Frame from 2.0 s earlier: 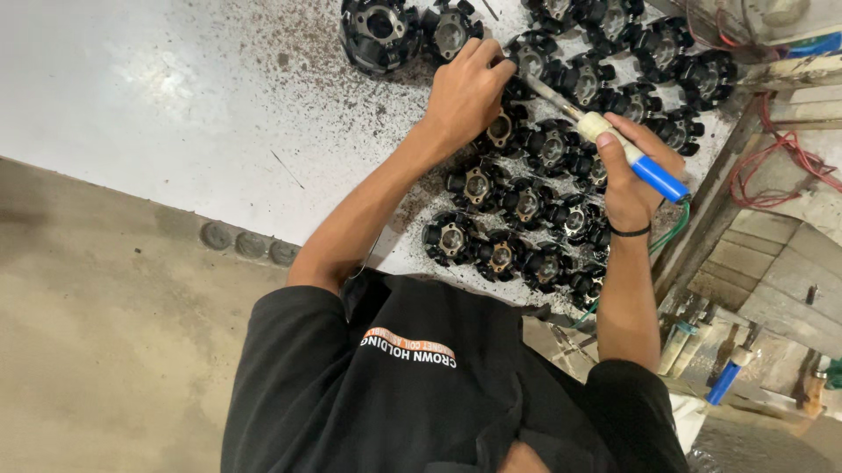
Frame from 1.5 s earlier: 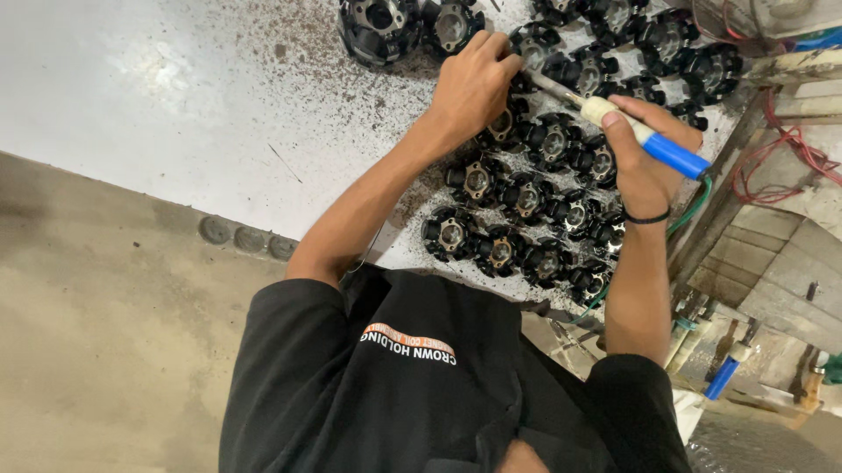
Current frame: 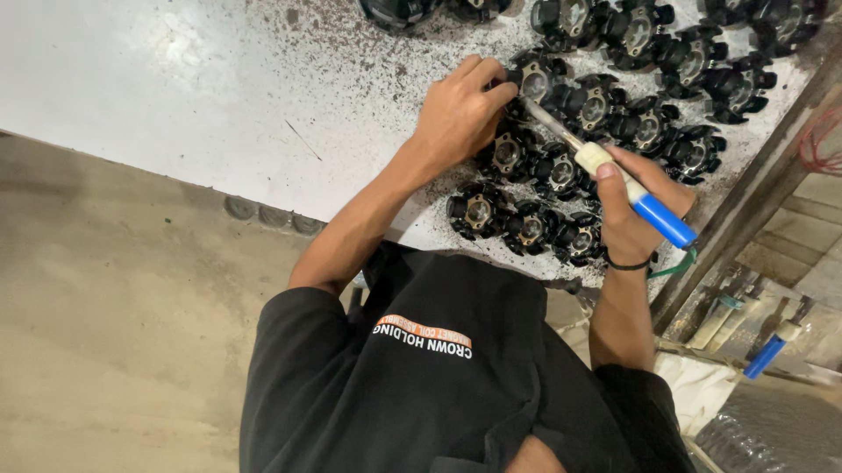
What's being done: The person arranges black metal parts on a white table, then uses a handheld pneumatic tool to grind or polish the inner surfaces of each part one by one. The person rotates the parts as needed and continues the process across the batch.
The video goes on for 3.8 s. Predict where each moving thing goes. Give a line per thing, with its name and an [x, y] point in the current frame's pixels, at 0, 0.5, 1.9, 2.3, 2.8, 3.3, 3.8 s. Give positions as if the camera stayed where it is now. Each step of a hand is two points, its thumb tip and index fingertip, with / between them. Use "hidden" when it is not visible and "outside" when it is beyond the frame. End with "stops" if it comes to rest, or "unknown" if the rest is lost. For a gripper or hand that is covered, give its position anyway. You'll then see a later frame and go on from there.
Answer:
blue-handled soldering iron: [608, 171] [622, 180] [563, 244] [580, 246] [544, 305] [531, 306] [586, 292]
thin solder wire: [513, 89] [494, 87] [492, 159] [460, 153] [456, 217] [460, 221] [424, 219]
left hand: [496, 100]/[509, 90] [482, 106]/[493, 97] [471, 173]/[487, 160] [452, 157]/[456, 148] [434, 230]/[451, 217] [445, 237]/[456, 223] [407, 221]/[422, 212]
right hand: [607, 164]/[616, 146] [625, 178]/[628, 161] [558, 239]/[571, 223] [582, 244]/[591, 222] [542, 309]/[549, 288] [530, 302]/[539, 287] [612, 304]/[611, 292]

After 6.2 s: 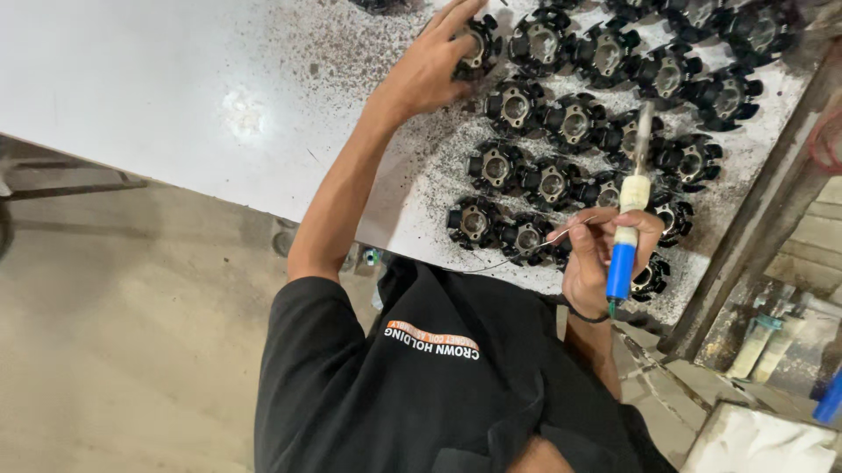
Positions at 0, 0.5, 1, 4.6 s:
thin solder wire: [542, 244] [536, 247] [540, 250] [526, 254]
black stator coil: [474, 49] [476, 24] stops
black stator coil: hidden hidden [436, 81] [455, 93]
left hand: [466, 81]/[464, 51] [471, 49]/outside [410, 100]/[428, 78] unknown
right hand: [582, 227]/[623, 219] [578, 229]/[614, 220] [579, 235]/[617, 225] [567, 237]/[605, 228]

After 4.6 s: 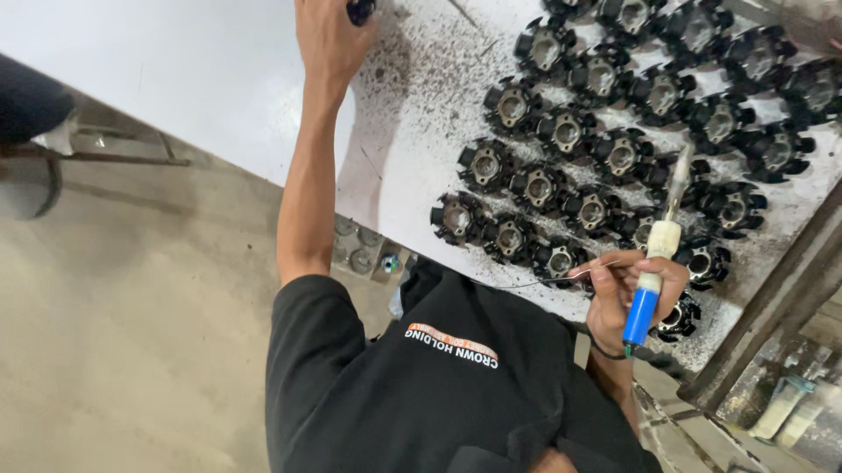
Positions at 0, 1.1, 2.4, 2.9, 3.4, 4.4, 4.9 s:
blue-handled soldering iron: [660, 247] [620, 231] [522, 305] [501, 299] [552, 256] [530, 246] [530, 240]
thin solder wire: [559, 277] [541, 252] [439, 233] [443, 232] [367, 194] [393, 204] [398, 177]
right hand: [603, 266]/[643, 262] [554, 252]/[587, 251] [519, 310]/[524, 284] [500, 306]/[506, 279] [548, 262]/[560, 239] [524, 246]/[533, 226] [527, 239]/[537, 220]

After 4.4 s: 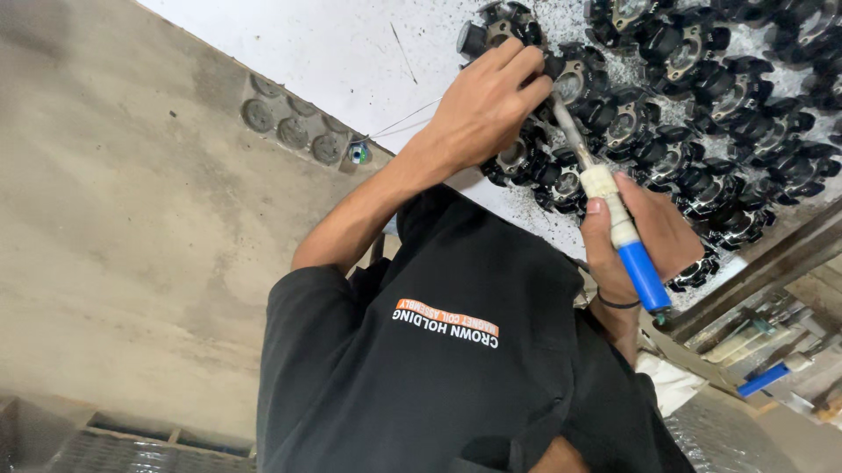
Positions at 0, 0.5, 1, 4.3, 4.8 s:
blue-handled soldering iron: [608, 204] [613, 198] [693, 135] outside outside
thin solder wire: [421, 112] [431, 72] [442, 29] hidden hidden
left hand: [520, 107]/[539, 87] [360, 2]/outside outside unknown
right hand: [599, 201]/[620, 180] [608, 195]/[630, 175] [690, 148]/[732, 134] outside outside

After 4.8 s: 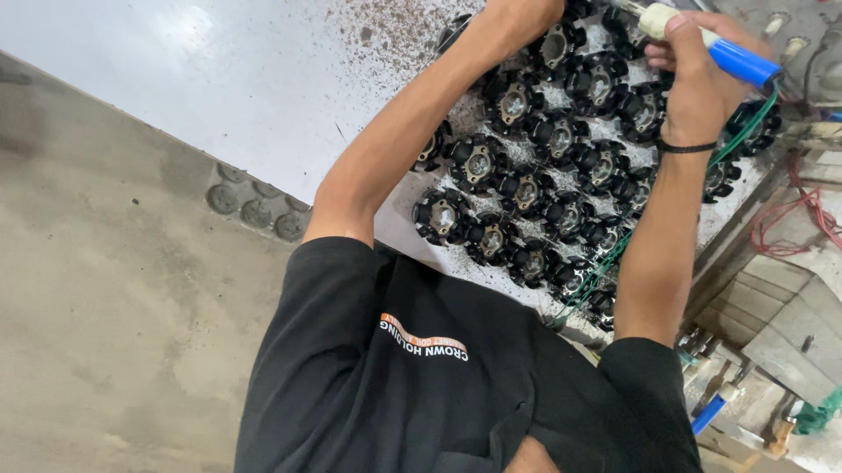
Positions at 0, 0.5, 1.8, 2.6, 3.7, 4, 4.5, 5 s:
blue-handled soldering iron: [682, 30] [669, 33] [557, 118] [554, 100] [501, 209] [498, 209] [481, 215] [507, 212]
thin solder wire: hidden [344, 78] [351, 107] [351, 101] [311, 181] [311, 180] [315, 181] [381, 157]
right hand: [682, 21]/[680, 13] [685, 29]/[680, 26] [549, 113]/[555, 99] [549, 95]/[550, 92] [496, 219]/[502, 195] [493, 219]/[502, 196] [471, 220]/[482, 199] [502, 217]/[512, 194]

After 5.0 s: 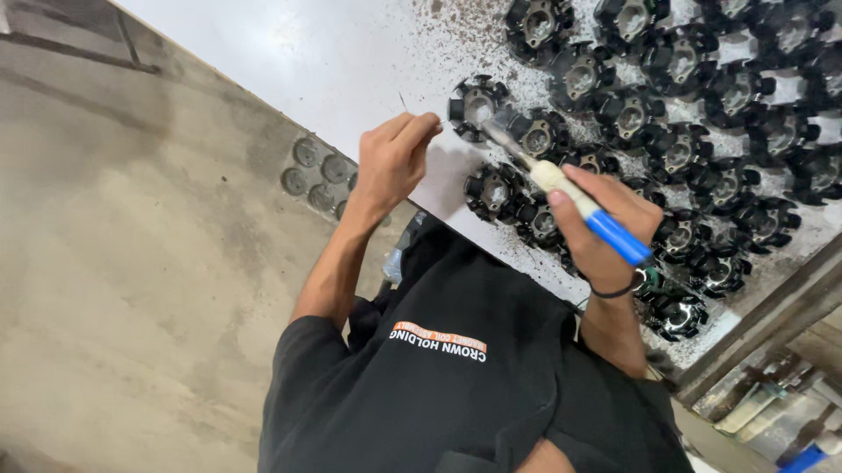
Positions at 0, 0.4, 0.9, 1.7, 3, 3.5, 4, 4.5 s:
blue-handled soldering iron: [564, 191] [708, 343] [673, 452] [788, 429] hidden hidden hidden hidden
cream-handled soldering iron: hidden hidden [738, 391] [735, 392] [582, 133] [562, 170] [540, 175] [546, 171]
thin solder wire: [438, 125] [640, 408] [599, 373] [602, 363] [361, 107] [452, 101] [454, 121] [455, 116]
left hand: [435, 131]/[439, 122] [614, 386]/[645, 402] [599, 363]/[601, 370] [600, 352]/[604, 360] [454, 77]/[472, 62] [439, 120]/[450, 102] [449, 138]/[456, 127] [450, 134]/[455, 128]
right hand: [557, 189]/[571, 166] [705, 348]/[742, 345] outside/[695, 465] [720, 416]/[729, 423] [606, 143]/[593, 120] [575, 172]/[569, 154] [546, 177]/[539, 158] [549, 176]/[542, 156]

